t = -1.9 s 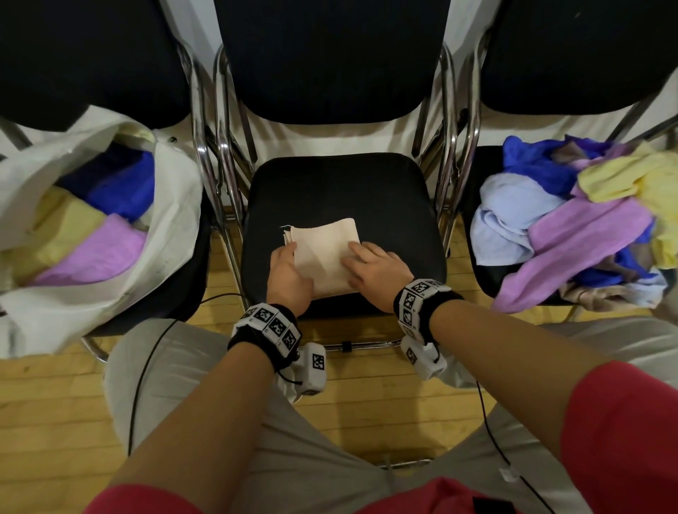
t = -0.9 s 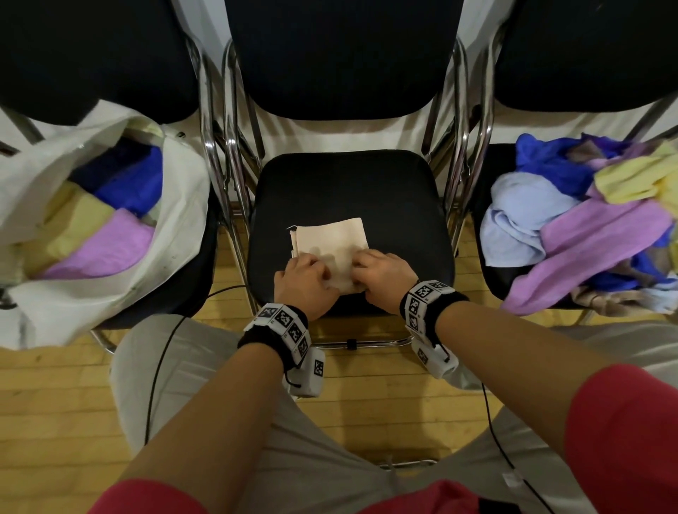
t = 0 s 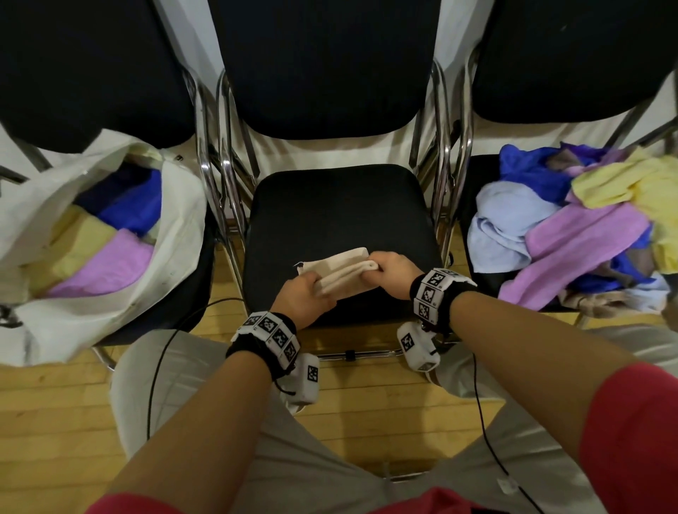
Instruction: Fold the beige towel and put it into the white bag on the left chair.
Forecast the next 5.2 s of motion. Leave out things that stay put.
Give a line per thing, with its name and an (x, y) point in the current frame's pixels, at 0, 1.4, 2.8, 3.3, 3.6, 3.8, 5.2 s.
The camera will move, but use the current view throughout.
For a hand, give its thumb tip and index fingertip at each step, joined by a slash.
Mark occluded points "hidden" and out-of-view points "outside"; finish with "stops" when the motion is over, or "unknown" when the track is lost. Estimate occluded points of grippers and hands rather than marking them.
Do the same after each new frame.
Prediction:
beige towel: (340, 273) (338, 278) (120, 217) (82, 168) (132, 188) (146, 195) (177, 206)
left hand: (333, 298)/(326, 289) (311, 271)/(305, 272) (120, 227)/(120, 225) (74, 186)/(76, 182) (124, 195)/(125, 194) (132, 193)/(133, 194) (154, 211)/(159, 203)
right hand: (363, 271)/(360, 270) (355, 257)/(363, 259) (103, 195)/(104, 177) (172, 189)/(149, 195) (176, 211)/(171, 221) (190, 214)/(187, 218) (199, 207)/(195, 205)

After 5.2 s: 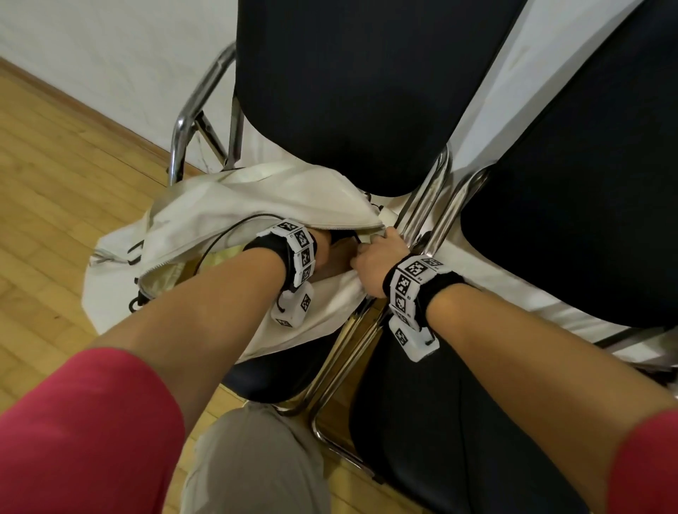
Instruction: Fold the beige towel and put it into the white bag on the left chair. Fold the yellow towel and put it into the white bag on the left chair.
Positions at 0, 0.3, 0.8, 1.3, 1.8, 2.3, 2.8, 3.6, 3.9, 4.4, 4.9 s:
left hand: (318, 253)/(323, 241) (320, 253)/(320, 245) (328, 259)/(322, 261) (327, 263)/(317, 262) (371, 269)/(377, 239) (583, 371)/(599, 316) outside outside outside outside outside
right hand: (367, 280)/(358, 268) (354, 280)/(341, 266) (360, 284)/(345, 267) (361, 289)/(346, 274) (423, 292)/(399, 236) (653, 451)/(661, 347) outside outside outside outside outside

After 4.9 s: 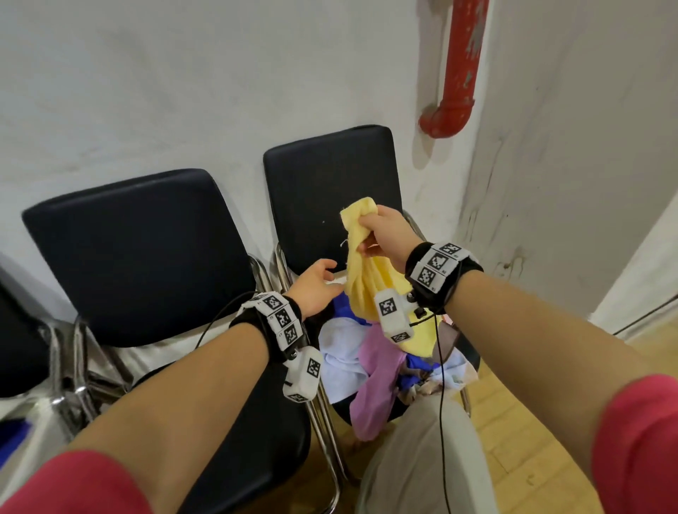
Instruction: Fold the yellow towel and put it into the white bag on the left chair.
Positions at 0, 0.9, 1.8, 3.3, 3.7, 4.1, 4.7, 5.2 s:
yellow towel: (373, 273) (199, 288) (120, 297) (159, 319) (165, 318) (174, 341) (174, 359) (154, 331)
left hand: (345, 283)/(336, 263) (174, 228)/(186, 229) (43, 266)/(53, 255) (105, 326)/(153, 364) (129, 319)/(161, 338) (81, 308)/(99, 304) (92, 320)/(103, 334) (121, 346)/(145, 374)
right hand: (362, 221)/(358, 224) (206, 197)/(207, 195) (123, 357)/(128, 345) (143, 254)/(122, 265) (145, 248)/(120, 262) (160, 265)/(148, 286) (183, 286)/(180, 297) (138, 266)/(110, 276)

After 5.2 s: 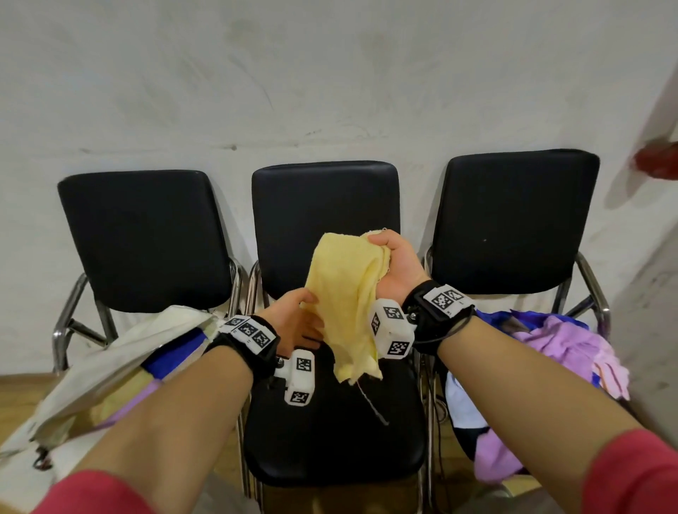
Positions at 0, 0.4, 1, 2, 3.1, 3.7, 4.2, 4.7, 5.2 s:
yellow towel: (346, 299) (347, 307) (355, 313) (324, 324) (327, 302) (328, 282) (334, 313) (342, 394) (343, 418)
left hand: (319, 303)/(324, 332) (315, 305)/(320, 308) (321, 283)/(327, 285) (276, 222)/(279, 213) (235, 244)/(234, 243) (247, 228)/(249, 229) (256, 301)/(258, 300) (260, 452)/(263, 446) (266, 479)/(270, 476)
right hand: (366, 241)/(343, 243) (368, 239)/(344, 242) (374, 238)/(368, 243) (380, 274)/(381, 277) (413, 222)/(412, 223) (406, 211)/(403, 216) (409, 292)/(409, 294) (418, 416)/(417, 412) (419, 455)/(421, 453)

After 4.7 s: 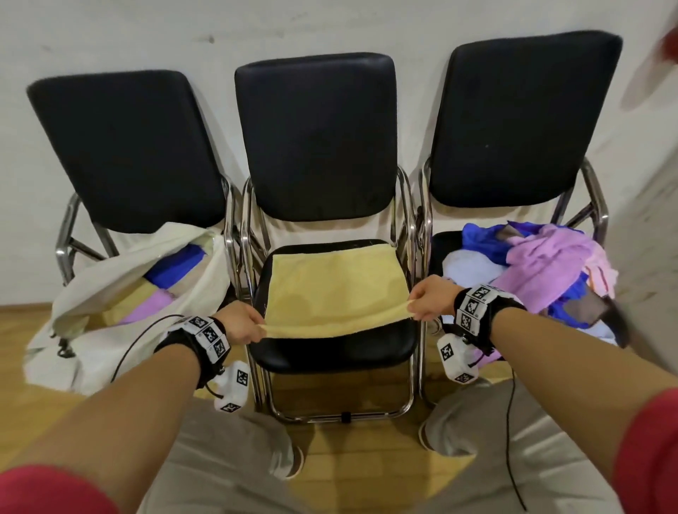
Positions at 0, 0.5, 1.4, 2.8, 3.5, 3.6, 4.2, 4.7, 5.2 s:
yellow towel: (336, 291) (338, 315) stops
left hand: (261, 340)/(263, 335) (268, 363)/(272, 361) (292, 264)/(293, 262) (280, 260)/(282, 258) (291, 263)/(284, 251) (289, 265)/(282, 253) (274, 323)/(263, 314) (276, 371)/(266, 369) (268, 364)/(266, 369)
right hand: (408, 308)/(408, 305) (408, 341)/(410, 341) (377, 254)/(370, 249) (380, 247)/(378, 248) (366, 254)/(364, 242) (367, 257)/(365, 244) (396, 301)/(397, 285) (407, 349)/(418, 338) (412, 348)/(418, 336)

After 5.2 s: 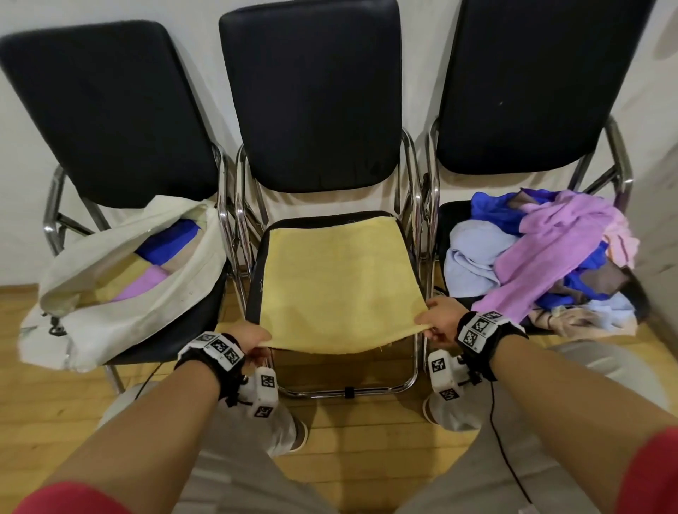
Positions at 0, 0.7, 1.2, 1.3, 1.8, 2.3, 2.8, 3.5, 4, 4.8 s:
yellow towel: (339, 286) (341, 286) (341, 279) (341, 279) (337, 276) (338, 276) (337, 267) (340, 273) (340, 274) (332, 282)
left hand: (267, 339)/(265, 345) (251, 295)/(255, 294) (257, 271)/(263, 272) (260, 265)/(265, 267) (276, 255)/(272, 251) (277, 263)/(269, 253) (326, 274)/(332, 272) (275, 279)/(276, 273) (272, 294)/(264, 288) (284, 271)/(286, 267)
right hand: (417, 322)/(423, 310) (420, 281)/(417, 280) (423, 266)/(411, 251) (415, 258)/(404, 249) (399, 248)/(389, 243) (398, 253)/(398, 243) (349, 279)/(346, 275) (403, 267)/(417, 261) (403, 264)/(410, 267) (372, 256)/(378, 260)

